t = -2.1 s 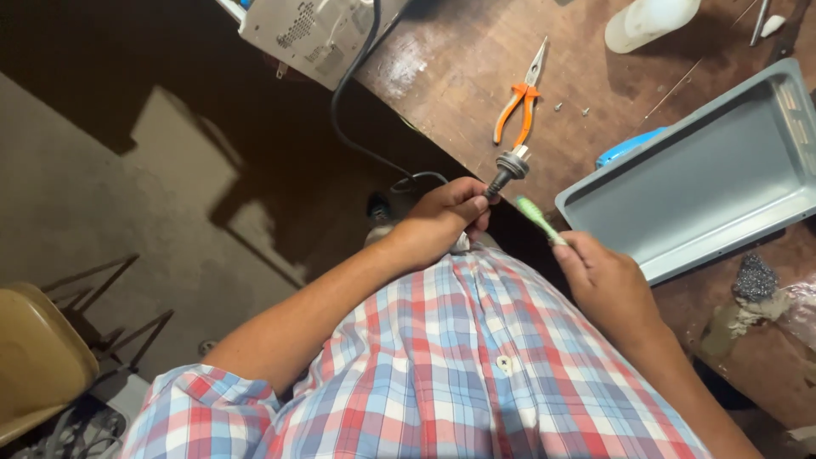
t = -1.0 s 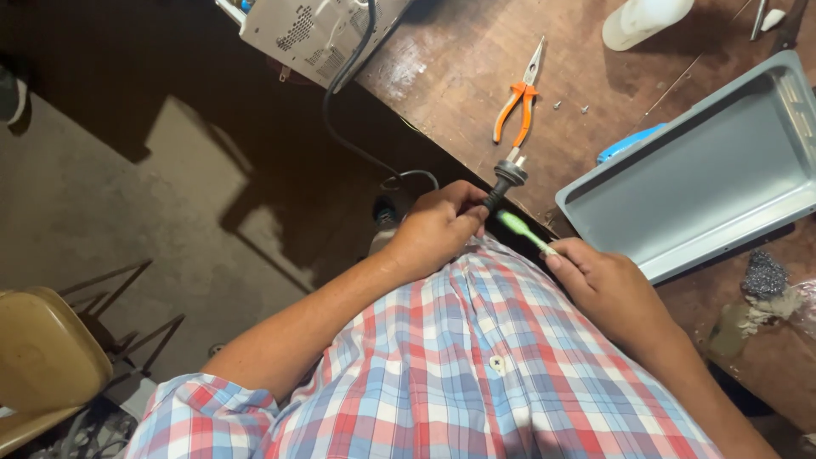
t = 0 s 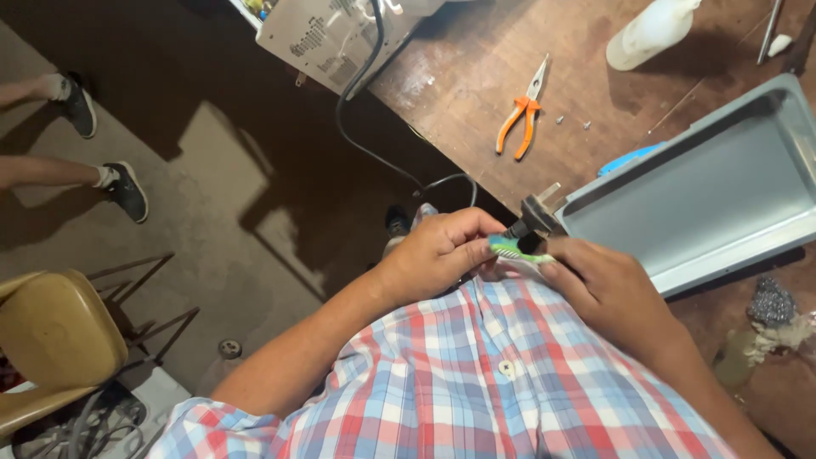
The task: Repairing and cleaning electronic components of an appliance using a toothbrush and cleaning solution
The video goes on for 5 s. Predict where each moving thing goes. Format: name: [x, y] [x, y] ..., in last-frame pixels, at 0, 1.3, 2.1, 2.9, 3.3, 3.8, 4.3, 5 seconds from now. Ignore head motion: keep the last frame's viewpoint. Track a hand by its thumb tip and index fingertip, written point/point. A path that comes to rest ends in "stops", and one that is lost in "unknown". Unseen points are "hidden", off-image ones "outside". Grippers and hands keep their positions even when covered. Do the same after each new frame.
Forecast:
black power plug with cord: [535, 217] [537, 320] [525, 285] [511, 215] [497, 214] [502, 216] [494, 224] [493, 227]
green toothbrush: [528, 256] [542, 258] [575, 203] [527, 245] [539, 255] [510, 252] [529, 244] [541, 252]
left hand: [493, 245]/[503, 244] [487, 301]/[485, 306] [482, 289]/[492, 271] [492, 251]/[486, 245] [479, 256]/[478, 245] [479, 252]/[485, 251] [498, 256]/[489, 277] [490, 254]/[471, 287]
right hand: [553, 264]/[544, 262] [552, 247]/[589, 241] [588, 215]/[577, 223] [540, 257]/[536, 266] [553, 269]/[547, 277] [527, 259]/[520, 258] [546, 260]/[545, 264] [560, 269]/[564, 280]

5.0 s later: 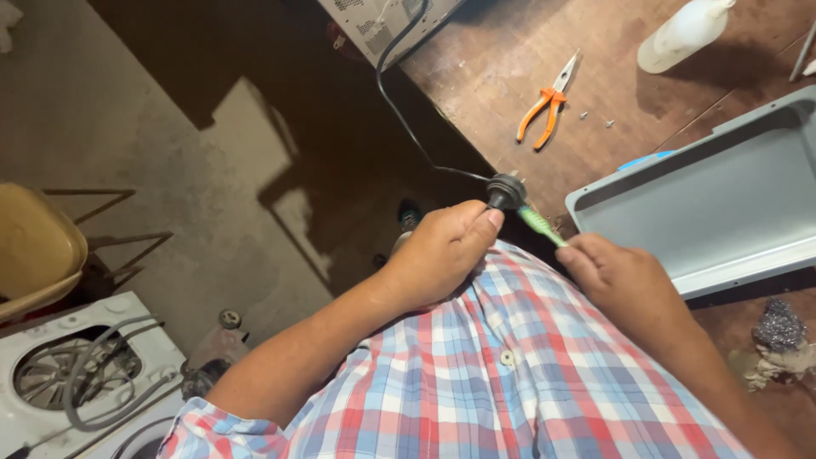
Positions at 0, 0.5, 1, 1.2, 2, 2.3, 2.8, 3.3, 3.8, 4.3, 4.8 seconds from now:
black power plug with cord: [505, 193] [504, 208] [499, 203] [499, 211] [475, 156] [460, 160] [461, 163] [459, 154] [471, 150] [496, 200] [499, 167]
green toothbrush: [549, 233] [552, 236] [538, 226] [532, 223] [520, 199] [512, 208] [493, 179] [505, 196] [503, 200] [559, 172] [556, 137]
left hand: [498, 219]/[475, 250] [501, 235]/[468, 242] [505, 236]/[472, 242] [503, 238]/[470, 244] [458, 186]/[467, 221] [431, 171]/[439, 206] [438, 171]/[442, 207] [428, 164]/[432, 200] [442, 197]/[461, 211] [458, 202]/[462, 168] [466, 199]/[486, 206]
right hand: [566, 251]/[569, 264] [565, 253]/[571, 265] [550, 245]/[553, 260] [548, 245]/[560, 262] [520, 223]/[527, 231] [516, 218]/[521, 224] [504, 190]/[500, 211] [510, 210]/[511, 220] [516, 207]/[505, 214] [516, 187]/[500, 189] [516, 153]/[489, 153]

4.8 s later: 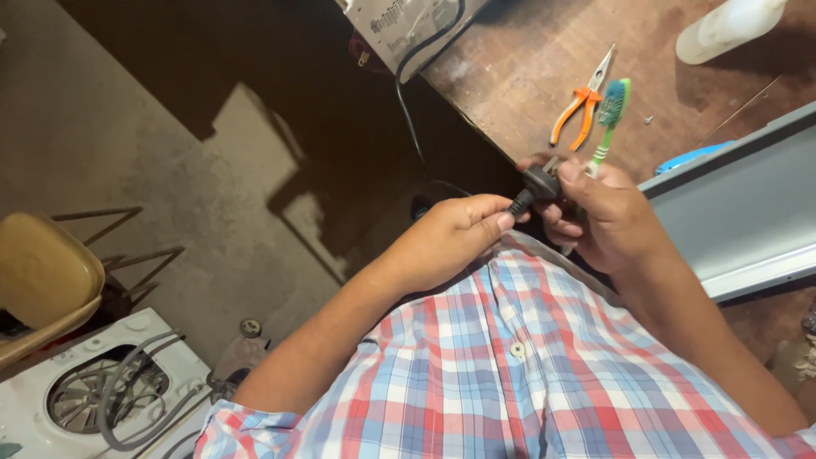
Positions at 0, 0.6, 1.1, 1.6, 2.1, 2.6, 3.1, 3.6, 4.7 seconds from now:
black power plug with cord: [539, 184] [531, 161] [539, 165] [533, 160] [541, 171] [540, 166] [531, 164] [501, 146] [507, 140]
green toothbrush: [600, 150] [539, 201] [543, 215] [517, 199] [535, 216] [547, 220] [616, 180] [792, 41] [567, 182]
translucent squeeze bottle: [729, 28] [729, 28] [729, 28] [729, 28] [729, 28] [729, 28] [729, 28] [729, 28] [564, 244]
left hand: [507, 220]/[527, 224] [505, 196]/[516, 210] [498, 203]/[510, 203] [498, 206]/[506, 212] [496, 199]/[515, 186] [500, 207]/[513, 196] [491, 198]/[505, 189] [476, 179]/[485, 175] [480, 168]/[491, 159]
right hand: [559, 170]/[526, 168] [554, 222]/[551, 224] [557, 233]/[557, 239] [537, 224]/[534, 232] [551, 231]/[548, 237] [559, 242]/[565, 247] [601, 205]/[599, 207] [718, 38]/[785, 24] [584, 221]/[556, 226]

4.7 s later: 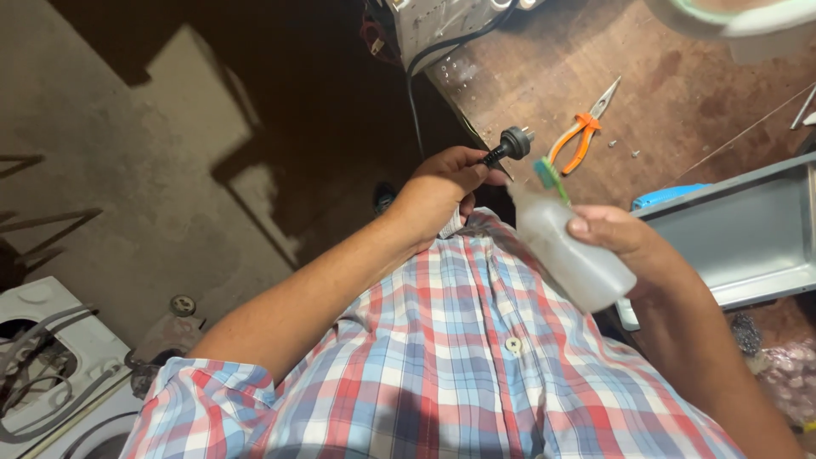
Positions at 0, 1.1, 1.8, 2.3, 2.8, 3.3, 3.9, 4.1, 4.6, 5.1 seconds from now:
black power plug with cord: [513, 144] [521, 155] [540, 170] [548, 175] [523, 159] [514, 173] [514, 165] [516, 165] [510, 192] [512, 213]
green toothbrush: [561, 191] [747, 92] [539, 210] [536, 207] [528, 210] [543, 191] [530, 198] [537, 197] [545, 231] [531, 231]
translucent squeeze bottle: [571, 251] [710, 84] [741, 70] stops
left hand: [484, 168]/[493, 159] [494, 173]/[497, 168] [502, 194]/[510, 177] [505, 190]/[513, 174] [487, 189]/[494, 166] [491, 195]/[498, 175] [479, 188]/[483, 169] [476, 184]/[486, 169] [488, 187]/[498, 189] [513, 224]/[525, 200]
right hand: [575, 230]/[542, 230] [682, 95]/[723, 95] [555, 224]/[540, 216] [545, 226]/[526, 218] [543, 224]/[526, 216] [555, 204]/[541, 196] [541, 214]/[529, 211] [547, 212]/[534, 206] [564, 239]/[547, 227] [556, 239]/[536, 228]

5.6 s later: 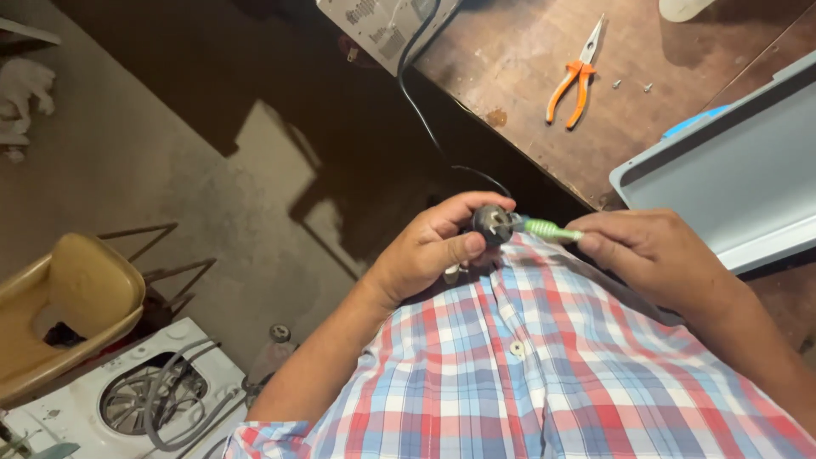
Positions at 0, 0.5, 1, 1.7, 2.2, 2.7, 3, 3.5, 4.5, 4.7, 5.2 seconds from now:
black power plug with cord: [493, 223] [491, 224] [494, 218] [493, 220] [501, 226] [487, 216] [483, 214] [478, 196] [475, 207] [475, 214] [466, 204]
green toothbrush: [561, 233] [548, 245] [536, 236] [544, 240] [518, 242] outside outside [642, 149] [739, 30] outside [556, 178]
translucent squeeze bottle: [685, 8] [685, 8] [685, 8] [685, 8] [685, 8] [685, 8] [685, 8] [589, 229] [635, 108] [683, 19] [610, 38]
left hand: [483, 235]/[507, 202] [497, 251]/[490, 203] [509, 241]/[510, 197] [509, 246]/[500, 202] [515, 252]/[508, 207] [512, 241]/[507, 203] [503, 234]/[497, 197] [487, 223]/[501, 184] [489, 230]/[483, 187] [501, 240]/[486, 194] [492, 234]/[468, 188]
right hand: [577, 239]/[562, 235] [569, 252]/[550, 249] [551, 250]/[538, 245] [558, 251]/[544, 254] [532, 255]/[530, 256] [732, 60]/outside [736, 28]/outside [642, 186]/[612, 181] [668, 101]/[684, 69] [682, 23]/outside [584, 180]/[569, 187]

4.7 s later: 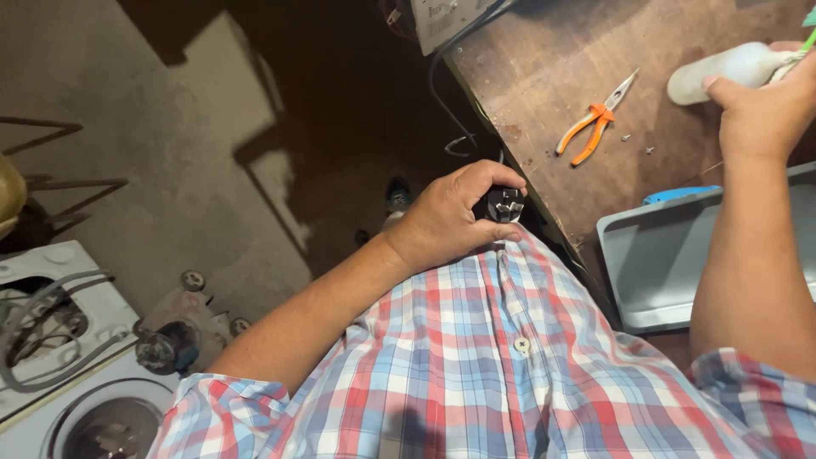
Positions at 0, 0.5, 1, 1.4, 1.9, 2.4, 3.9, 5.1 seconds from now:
black power plug with cord: [504, 204] [494, 191] [499, 202] [512, 230] [515, 243] [516, 237] [509, 214] [514, 209]
green toothbrush: [793, 61] [582, 187] [533, 205] [556, 220] [541, 220] [548, 214] [537, 234] [554, 229]
left hand: [522, 236]/[523, 186] [513, 227]/[501, 176] [516, 235]/[505, 185] [515, 253]/[536, 211] [516, 266]/[544, 228] [505, 252]/[544, 195] [508, 235]/[515, 203] [512, 224]/[515, 194]
right hand: [703, 75]/[769, 49] [609, 195]/[591, 199] [547, 237]/[532, 235] [586, 212]/[588, 224] [567, 211]/[576, 223] [567, 215]/[581, 225] [569, 243]/[582, 257] [580, 233]/[574, 238]

